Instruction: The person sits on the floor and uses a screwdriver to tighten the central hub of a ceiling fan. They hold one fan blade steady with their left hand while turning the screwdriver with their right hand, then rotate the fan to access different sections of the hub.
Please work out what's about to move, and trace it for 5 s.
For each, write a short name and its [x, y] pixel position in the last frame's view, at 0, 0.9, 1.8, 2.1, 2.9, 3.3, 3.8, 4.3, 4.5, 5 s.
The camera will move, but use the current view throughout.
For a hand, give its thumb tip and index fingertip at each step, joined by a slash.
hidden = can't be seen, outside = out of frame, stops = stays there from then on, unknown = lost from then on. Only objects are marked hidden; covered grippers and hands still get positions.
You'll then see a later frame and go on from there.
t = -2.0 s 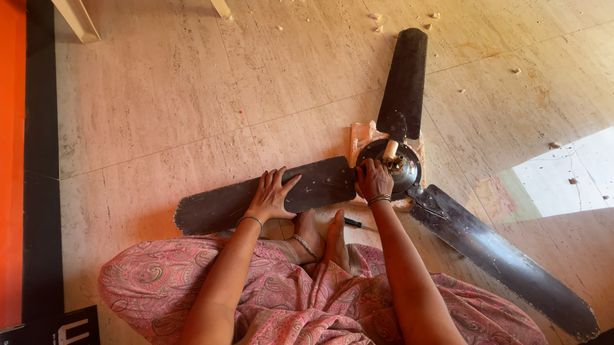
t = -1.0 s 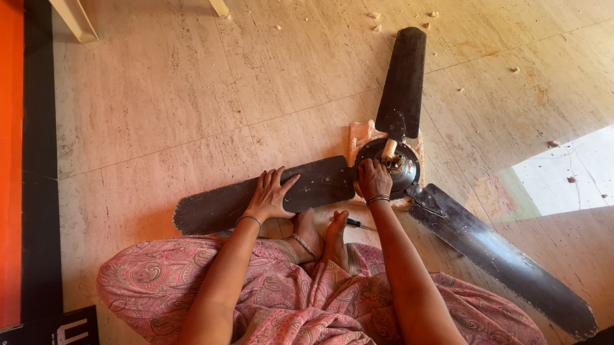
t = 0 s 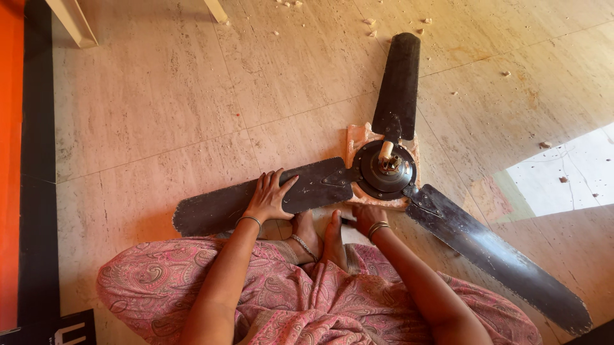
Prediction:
black-handled screwdriver: [355, 225] [356, 214] [376, 176] [377, 174] [378, 162] [375, 166] stops
right hand: [349, 222]/[358, 214] [359, 216]/[359, 210] [370, 181]/[377, 169] [374, 181]/[383, 160] [373, 164]/[390, 148] [368, 166]/[379, 147] [375, 168]/[385, 148] [374, 168]/[385, 148] [375, 167]/[386, 147] [367, 167]/[375, 147]

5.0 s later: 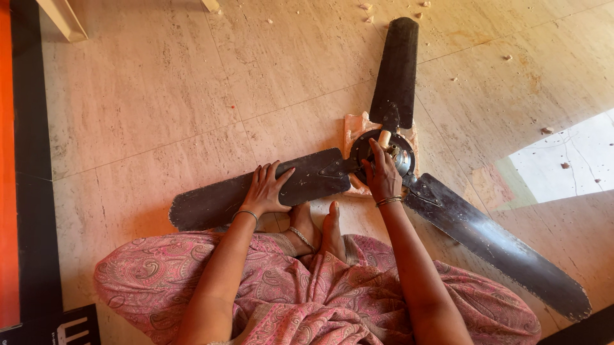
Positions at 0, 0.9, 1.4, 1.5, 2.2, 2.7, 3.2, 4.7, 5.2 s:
black-handled screwdriver: [372, 160] [368, 157] [369, 159] [370, 159] [371, 160] [368, 158] [360, 158] [376, 160] [371, 157]
right hand: [365, 160]/[374, 139] [365, 157]/[369, 135] [368, 157]/[371, 138] [370, 157]/[373, 134] [368, 158]/[375, 153] [367, 159]/[369, 149] [357, 162]/[359, 150] [376, 159]/[380, 149] [371, 158]/[373, 147]

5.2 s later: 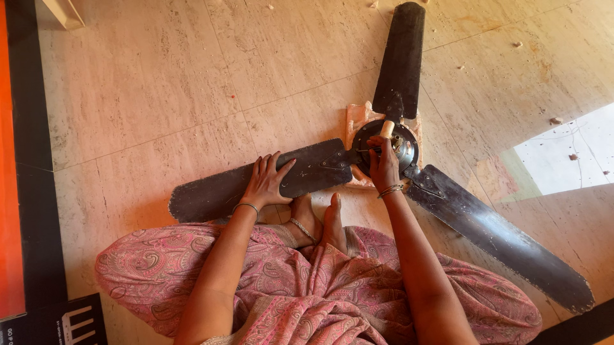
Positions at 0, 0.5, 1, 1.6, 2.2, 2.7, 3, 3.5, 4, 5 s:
black-handled screwdriver: [372, 149] [368, 144] [360, 133] [356, 137] [366, 144] [364, 147] [386, 146] [389, 154] [386, 160] [388, 162]
left hand: [290, 203]/[294, 159] [289, 203]/[294, 159] [290, 204]/[294, 160] [291, 202]/[294, 159] [289, 197]/[291, 158] [284, 184]/[283, 154] [284, 179]/[283, 154] [341, 219]/[342, 200] [373, 246]/[363, 229] [362, 225]/[359, 223]
right hand: [372, 150]/[374, 138] [371, 148]/[369, 136] [359, 133]/[363, 123] [359, 131]/[358, 126] [367, 141]/[372, 136] [366, 149]/[369, 142] [384, 151]/[394, 141] [388, 163]/[394, 157] [389, 160]/[394, 153] [386, 170]/[392, 161]

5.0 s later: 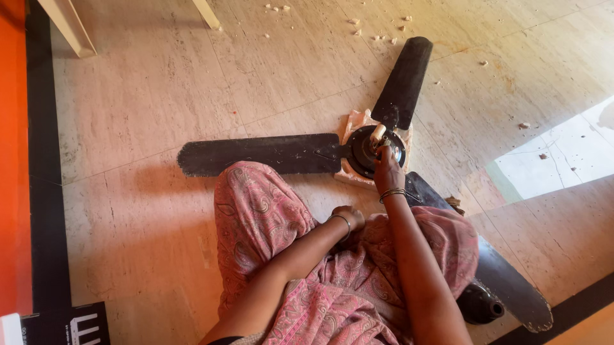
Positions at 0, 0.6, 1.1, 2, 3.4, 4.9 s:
black-handled screwdriver: [378, 152] [370, 158] [364, 152] [347, 143] [349, 144] [360, 140]
left hand: [360, 217]/[357, 218] [318, 206]/[311, 197] [318, 217]/[313, 207] [320, 218]/[315, 209] stops
right hand: [377, 160]/[382, 151] [371, 159]/[376, 149] [367, 157]/[367, 145] [349, 141]/[348, 139] [350, 144]/[352, 141] [360, 142]/[362, 134]

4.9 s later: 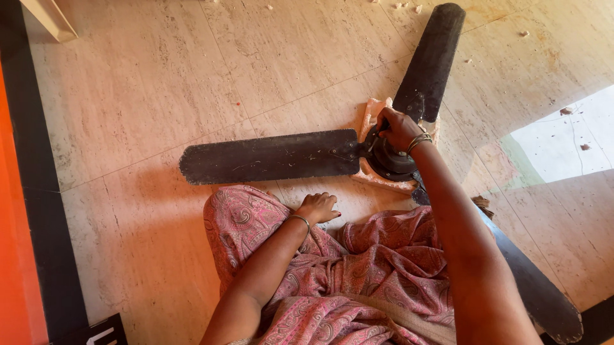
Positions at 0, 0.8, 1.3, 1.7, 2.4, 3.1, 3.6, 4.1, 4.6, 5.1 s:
black-handled screwdriver: [380, 131] [379, 136] [379, 136] [378, 136] [374, 137] [385, 159] [393, 174] [423, 189] [419, 184] [418, 182]
right hand: [380, 133]/[382, 124] [381, 137]/[382, 128] [379, 139]/[381, 130] [379, 140]/[380, 131] [377, 140]/[382, 137] [374, 148]/[378, 145] [393, 177]/[397, 175] [419, 192]/[431, 193] [416, 189]/[428, 192] [415, 187]/[424, 192]

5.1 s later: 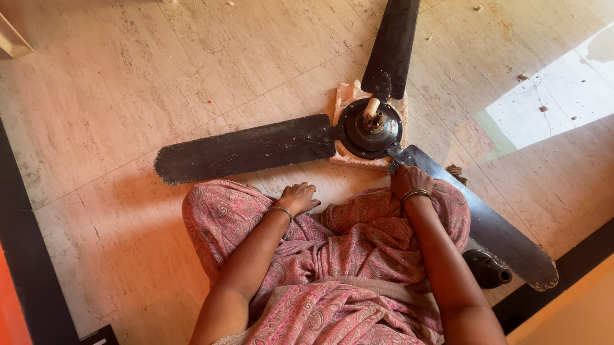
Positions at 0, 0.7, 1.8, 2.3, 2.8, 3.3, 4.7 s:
black-handled screwdriver: [394, 167] [397, 163] [402, 151] [381, 170] [333, 183] [336, 192] [334, 183]
left hand: [318, 203]/[311, 193] [318, 203]/[310, 192] [312, 179]/[300, 160] [311, 202]/[303, 193] stops
right hand: [392, 172]/[401, 176] [403, 162]/[403, 165] [404, 150]/[404, 147] [371, 173]/[375, 171] [339, 185]/[338, 179] [348, 192]/[344, 184] [346, 186]/[342, 178]

